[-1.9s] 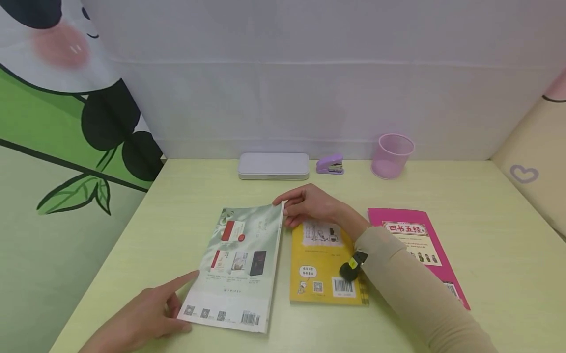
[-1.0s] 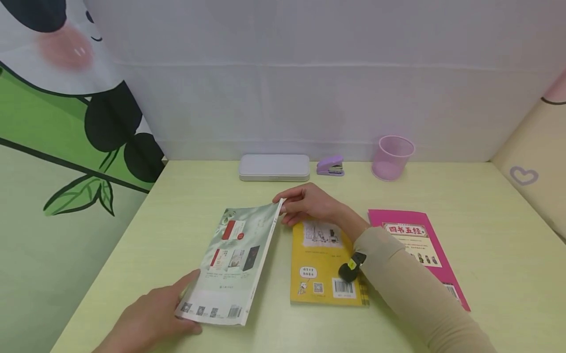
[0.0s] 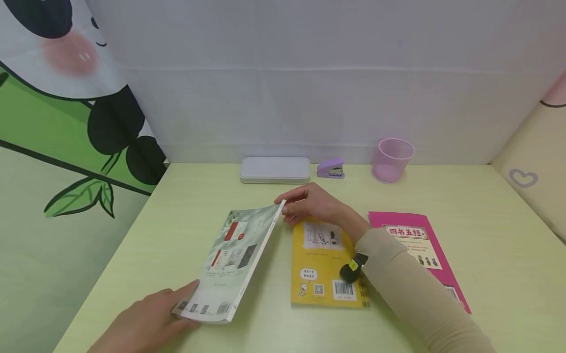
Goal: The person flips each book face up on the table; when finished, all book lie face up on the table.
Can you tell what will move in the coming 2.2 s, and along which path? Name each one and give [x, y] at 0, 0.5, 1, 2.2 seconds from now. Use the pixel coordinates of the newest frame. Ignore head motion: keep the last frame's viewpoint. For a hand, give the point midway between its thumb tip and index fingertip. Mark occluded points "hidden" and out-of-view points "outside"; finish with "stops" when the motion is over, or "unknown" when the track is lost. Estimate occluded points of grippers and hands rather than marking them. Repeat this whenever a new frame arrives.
white magazine: [234, 258] [233, 256] [230, 254] [230, 239]
left hand: [193, 302] [187, 302] [185, 302] [180, 301]
right hand: [271, 207] [271, 204] [268, 201] [265, 187]

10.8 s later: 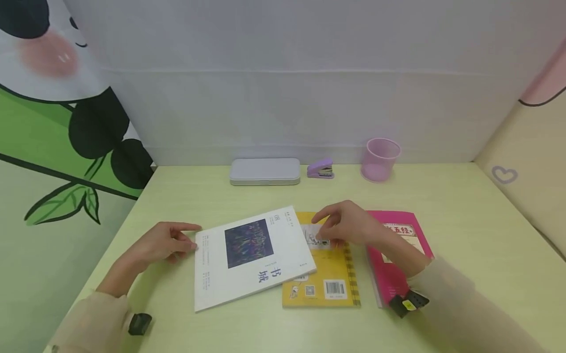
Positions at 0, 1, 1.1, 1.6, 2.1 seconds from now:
right hand: [307, 230] [301, 260] [301, 261] [300, 258] [300, 250]

